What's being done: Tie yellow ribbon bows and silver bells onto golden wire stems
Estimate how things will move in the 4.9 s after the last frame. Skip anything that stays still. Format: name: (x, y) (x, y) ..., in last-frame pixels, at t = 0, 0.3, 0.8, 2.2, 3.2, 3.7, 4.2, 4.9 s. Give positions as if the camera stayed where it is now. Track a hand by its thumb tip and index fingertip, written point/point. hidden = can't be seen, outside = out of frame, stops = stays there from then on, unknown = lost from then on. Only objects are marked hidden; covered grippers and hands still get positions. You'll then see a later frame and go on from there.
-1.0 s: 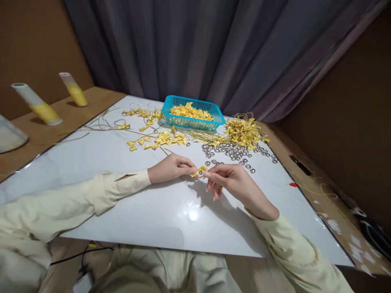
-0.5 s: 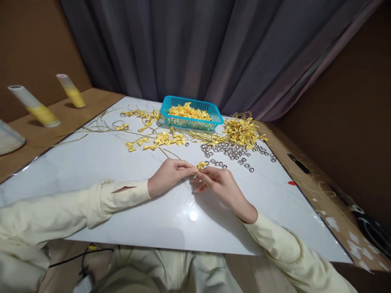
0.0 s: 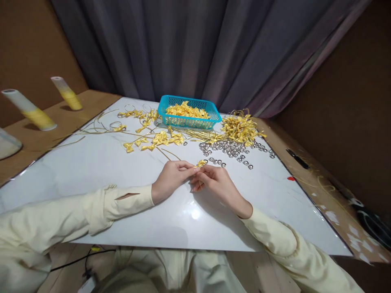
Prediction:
yellow ribbon bow with silver bell and gold loop: (201, 164) (197, 162) (201, 170) (203, 180) (201, 180) (197, 164) (204, 177) (200, 165)
needle with thin yellow thread: hidden hidden (195, 187) (217, 187) (215, 189) (213, 176) (215, 189) (214, 178)
left hand: (201, 169)/(199, 174) (198, 166)/(197, 169) (199, 175)/(199, 178) (198, 185)/(200, 189) (197, 184)/(199, 188) (195, 168)/(195, 171) (198, 184)/(201, 186) (194, 170)/(196, 172)
right hand: (195, 174)/(194, 182) (194, 171)/(194, 176) (203, 174)/(200, 170) (206, 163)/(205, 160) (204, 173)/(208, 179) (218, 169)/(218, 173) (206, 171)/(205, 177) (218, 176)/(219, 182)

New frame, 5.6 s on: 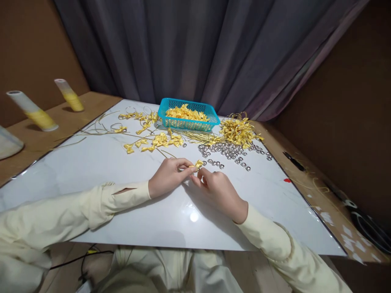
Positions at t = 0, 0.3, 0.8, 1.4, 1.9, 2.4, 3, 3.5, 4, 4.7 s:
yellow ribbon bow with silver bell and gold loop: (197, 165) (200, 166) (200, 163) (200, 163) (200, 160) (201, 164) (198, 174) (202, 176) (199, 174) (202, 180)
left hand: (197, 168)/(197, 172) (198, 168)/(197, 172) (199, 166)/(199, 169) (203, 161)/(199, 168) (205, 162)/(198, 167) (201, 167)/(197, 171) (202, 177)/(202, 181) (201, 179)/(201, 182) (198, 175)/(197, 181) (203, 184)/(200, 188)
right hand: (192, 177)/(197, 181) (195, 175)/(191, 182) (198, 173)/(198, 185) (199, 173)/(202, 183) (194, 174)/(198, 184) (196, 172)/(206, 174) (203, 170)/(206, 153) (202, 170)/(204, 154) (196, 167)/(196, 175) (264, 105)/(268, 122)

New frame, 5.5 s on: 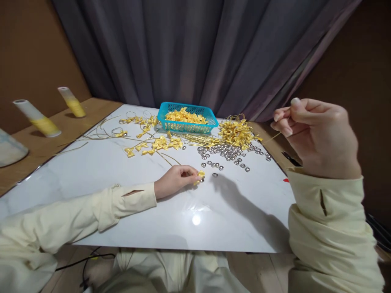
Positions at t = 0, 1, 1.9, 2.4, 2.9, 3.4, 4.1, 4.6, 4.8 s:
yellow ribbon bow with silver bell and gold loop: (200, 177) (201, 173) (203, 174) (201, 172) (202, 174) (204, 184) (200, 191) (201, 187) (202, 186)
needle with thin yellow thread: (272, 138) (210, 178) (211, 178) (208, 176) (225, 163) (282, 135) (271, 138) (239, 158) (228, 165)
left hand: (203, 179)/(197, 184) (201, 172)/(199, 178) (203, 173)/(201, 180) (203, 170)/(199, 178) (203, 174)/(200, 180) (204, 187)/(196, 190) (197, 193)/(192, 193) (200, 190)/(195, 192) (201, 189)/(195, 192)
right hand: (287, 104)/(297, 120) (214, 174)/(213, 177) (210, 175)/(209, 181) (214, 172)/(210, 180) (234, 160)/(230, 169) (314, 71)/(310, 94) (282, 107)/(284, 112) (213, 185)/(203, 171) (206, 189)/(198, 175)

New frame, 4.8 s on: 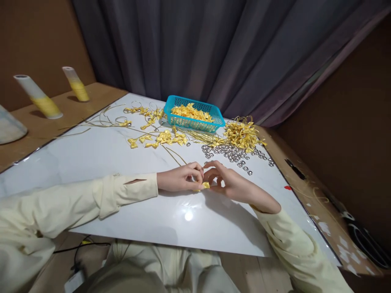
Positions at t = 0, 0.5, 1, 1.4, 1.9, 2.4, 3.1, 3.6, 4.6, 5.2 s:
yellow ribbon bow with silver bell and gold loop: (205, 186) (205, 187) (206, 185) (207, 184) (204, 187) (202, 189) (209, 181) (203, 183) (198, 185) (193, 193)
needle with thin yellow thread: (234, 166) (206, 179) hidden hidden hidden hidden hidden hidden (210, 175) (221, 151)
left hand: (205, 189)/(198, 190) (204, 190)/(198, 191) (205, 189)/(199, 190) (204, 187)/(199, 187) (205, 190)/(197, 190) (203, 192)/(196, 192) (209, 181)/(204, 176) (206, 190)/(208, 181) (202, 182)/(205, 187) (206, 185)/(202, 195)
right hand: (209, 188)/(203, 174) (220, 180)/(215, 185) (210, 184)/(204, 174) (206, 176)/(201, 181) (211, 178)/(206, 186) (211, 181)/(206, 189) (210, 172)/(209, 182) (208, 174)/(208, 188) (215, 163)/(213, 164) (230, 136)/(233, 135)

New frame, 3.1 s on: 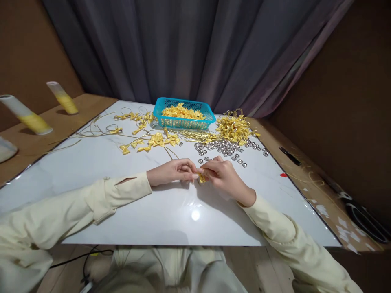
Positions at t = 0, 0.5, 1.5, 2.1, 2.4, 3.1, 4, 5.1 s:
yellow ribbon bow with silver bell and gold loop: (201, 177) (195, 180) (190, 183) (186, 191) (185, 189) (186, 188) (182, 189) (181, 190)
black thread snips: (290, 155) (290, 155) (290, 155) (290, 155) (290, 155) (290, 155) hidden (195, 196)
needle with thin yellow thread: hidden hidden (202, 171) (212, 147) (199, 152) (188, 176) (185, 177) (184, 178)
left hand: (200, 178)/(196, 174) (199, 187)/(201, 178) (194, 179)/(198, 184) (197, 181)/(195, 191) (197, 171)/(199, 183) (196, 169)/(201, 180) (193, 168)/(204, 173) (192, 167)/(204, 174)
right hand: (202, 169)/(202, 179) (199, 171)/(201, 184) (207, 160)/(205, 161) (220, 131)/(223, 130) (224, 130)/(214, 132) (325, 177)/(335, 183) unknown

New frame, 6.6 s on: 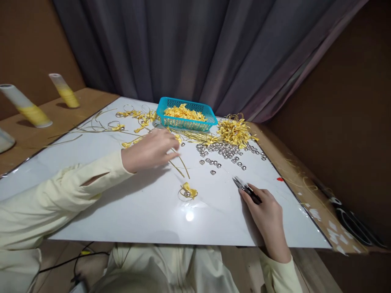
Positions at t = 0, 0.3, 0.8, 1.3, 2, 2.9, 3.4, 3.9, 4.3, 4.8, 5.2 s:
yellow ribbon bow with silver bell and gold loop: (188, 191) (191, 190) (198, 190) (206, 199) (215, 194) (214, 198) (215, 193) (214, 202) (212, 187) (215, 189) (215, 188)
left hand: (181, 156)/(174, 157) (191, 193)/(189, 192) (197, 188)/(201, 194) (203, 205)/(208, 194) (207, 191)/(205, 192) (214, 201)/(212, 190) (210, 196)/(210, 193) (207, 197)/(210, 196) (211, 196)/(208, 192) (217, 191)/(213, 208) (217, 195)/(213, 204)
right hand: (244, 188)/(246, 186) (212, 191)/(209, 188) (203, 196)/(202, 192) (209, 201)/(210, 200) (213, 198)/(212, 191) (219, 194)/(214, 191) (218, 198)/(212, 193) (214, 195)/(211, 197) (218, 199)/(214, 193) (221, 203)/(217, 195) (220, 201)/(218, 196)

